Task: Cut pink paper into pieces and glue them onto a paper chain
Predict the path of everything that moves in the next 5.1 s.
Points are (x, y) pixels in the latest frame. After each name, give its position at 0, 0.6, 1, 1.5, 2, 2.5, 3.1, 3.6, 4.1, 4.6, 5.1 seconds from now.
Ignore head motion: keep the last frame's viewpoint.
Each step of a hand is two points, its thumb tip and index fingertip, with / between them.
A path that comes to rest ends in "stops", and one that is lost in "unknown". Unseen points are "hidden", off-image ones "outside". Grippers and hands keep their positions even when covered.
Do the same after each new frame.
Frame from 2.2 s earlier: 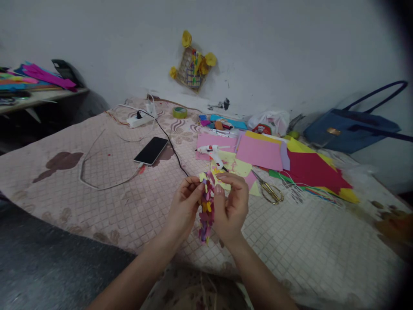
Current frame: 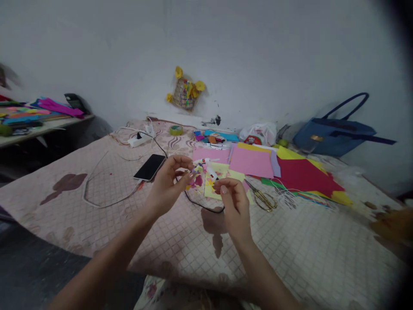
multicolored paper flower chain: (196, 177) (203, 177) (204, 175) (201, 173) (198, 162) (205, 162) (209, 165) (225, 172) (231, 182) (229, 188) (230, 190)
left hand: (195, 176)/(191, 163) (211, 165)/(210, 150) (216, 164)/(213, 148) (213, 161)/(208, 147) (212, 150)/(206, 137) (218, 143)/(208, 133) (221, 148)/(211, 138) (208, 146)/(201, 140) (214, 169)/(212, 167) (223, 192)/(221, 190) (226, 205)/(225, 199)
right hand: (224, 188)/(221, 184) (232, 170)/(232, 166) (218, 179)/(224, 162) (231, 174)/(237, 160) (215, 187)/(210, 182) (196, 190)/(203, 181) (199, 190)/(206, 190) (217, 196)/(218, 196) (231, 207)/(225, 209) (228, 209)/(223, 211) (231, 216)/(222, 218)

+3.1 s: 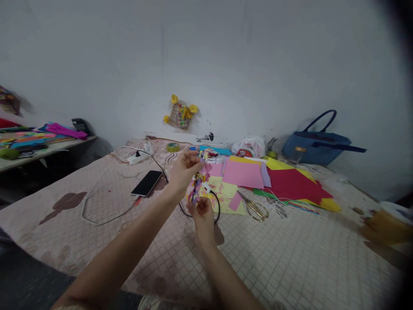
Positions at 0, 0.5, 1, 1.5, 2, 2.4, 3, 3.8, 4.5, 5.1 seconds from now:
multicolored paper flower chain: (198, 178) (213, 184) (219, 192) (217, 198) (218, 200) (217, 201) (206, 183) (204, 185) (206, 191) (209, 196)
left hand: (206, 163)/(198, 155) (195, 162)/(191, 157) (202, 181)/(201, 180) (210, 202)/(210, 200) (213, 214)/(214, 209) (215, 218)/(214, 211) (207, 204)/(202, 197) (204, 201)/(199, 192) (201, 210)/(206, 203) (204, 215)/(206, 207)
right hand: (191, 202)/(198, 202) (206, 207)/(209, 207) (219, 217)/(215, 219) (217, 219)/(213, 221) (219, 225)/(212, 227) (220, 226)/(213, 229) (218, 221)/(208, 224) (227, 223)/(225, 228) (226, 225)/(224, 230) (238, 183)/(239, 180)

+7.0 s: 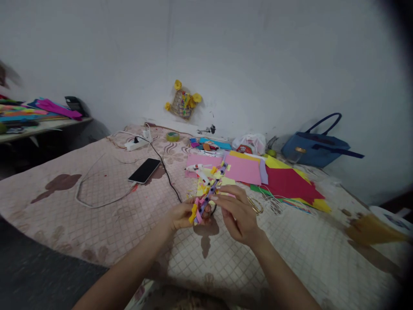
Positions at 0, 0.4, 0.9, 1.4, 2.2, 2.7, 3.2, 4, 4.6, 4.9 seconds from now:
multicolored paper flower chain: (210, 192) (210, 195) (214, 202) (216, 205) (218, 192) (219, 191) (221, 191) (226, 187) (222, 184) (220, 184)
left hand: (201, 211)/(206, 204) (200, 215)/(207, 205) (202, 221)/(208, 212) (206, 213)/(213, 212) (208, 206)/(216, 199) (206, 204)/(218, 192) (208, 201)/(217, 193) (206, 199)/(213, 187) (204, 199)/(210, 188) (203, 198)/(208, 187)
right hand: (224, 211)/(212, 200) (232, 198)/(226, 196) (231, 192)/(227, 195) (234, 192)/(229, 197) (238, 187)/(231, 189) (237, 187)/(231, 189) (240, 189)/(233, 191) (232, 202)/(231, 196) (224, 194)/(224, 193) (224, 194)/(222, 195)

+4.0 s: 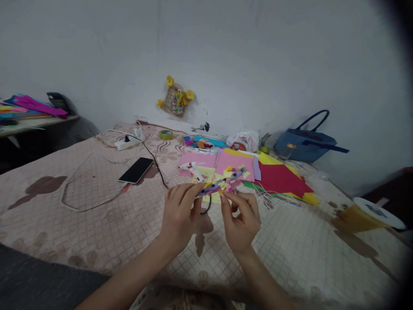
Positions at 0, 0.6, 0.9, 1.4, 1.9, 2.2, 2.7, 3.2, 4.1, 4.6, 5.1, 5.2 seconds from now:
multicolored paper flower chain: (218, 184) (215, 182) (213, 182) (209, 182) (194, 176) (192, 166) (195, 153) (193, 145) (187, 152) (176, 140) (159, 130) (163, 131)
left hand: (198, 197)/(206, 185) (197, 198)/(203, 187) (196, 197)/(201, 185) (193, 195)/(196, 183) (183, 189)/(183, 176) (183, 182)/(179, 171) (184, 170)/(179, 158) (186, 165)/(184, 156) (177, 163)/(173, 150) (162, 155)/(157, 143) (148, 142)/(145, 131) (153, 142)/(150, 131)
right hand: (225, 200)/(224, 194) (216, 192)/(216, 191) (217, 192)/(215, 192) (231, 199)/(231, 202) (294, 202)/(292, 206) (277, 195)/(277, 198) (244, 196)/(242, 198) (239, 200)/(238, 202) (237, 201)/(235, 203) (235, 202)/(234, 205) (221, 196)/(220, 199) (215, 192)/(215, 196)

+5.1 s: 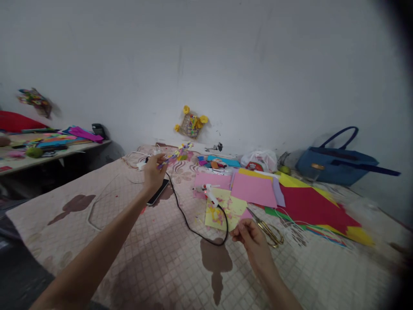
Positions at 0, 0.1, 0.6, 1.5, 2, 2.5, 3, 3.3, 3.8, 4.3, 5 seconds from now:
multicolored paper flower chain: (177, 154) (180, 154) (187, 157) (174, 141) (167, 142) (175, 141) (185, 147) (188, 149) (195, 158) (196, 161) (196, 163)
yellow-green tape roll: (181, 155) (181, 155) (181, 155) (181, 155) (177, 157) (185, 170) (187, 173) stops
left hand: (167, 165)/(165, 155) (171, 164)/(169, 155) (184, 165)/(184, 162) (171, 151)/(170, 148) (163, 151)/(162, 149) (170, 151)/(170, 148) (182, 156)/(182, 154) (183, 158)/(184, 155) (189, 166)/(189, 164) (190, 170)/(189, 169) (189, 171)/(189, 169)
right hand: (240, 225)/(239, 229) (232, 220)/(232, 225) (229, 225)/(229, 232) (191, 159)/(191, 160) (177, 156)/(177, 154) (190, 172)/(187, 172) (200, 169)/(200, 171) (191, 166)/(191, 166) (215, 154)/(216, 158) (217, 158)/(219, 162) (216, 160)/(218, 164)

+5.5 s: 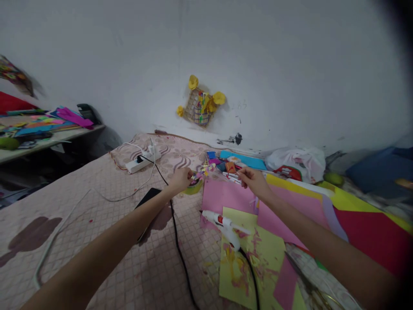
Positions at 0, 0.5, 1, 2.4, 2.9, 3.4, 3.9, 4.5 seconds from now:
multicolored paper flower chain: (205, 171) (204, 170) hidden (212, 187) stops
large pink paper sheet: (291, 215) (291, 215) (291, 215) (291, 215) (291, 215) (291, 215) (297, 196) (296, 198)
right hand: (237, 173)/(238, 177) (233, 173)/(232, 176) (238, 175)/(234, 176) (305, 283)/(304, 286) (322, 304)/outside (344, 293)/(329, 279) (354, 231)/(338, 222) (343, 237)/(346, 226)

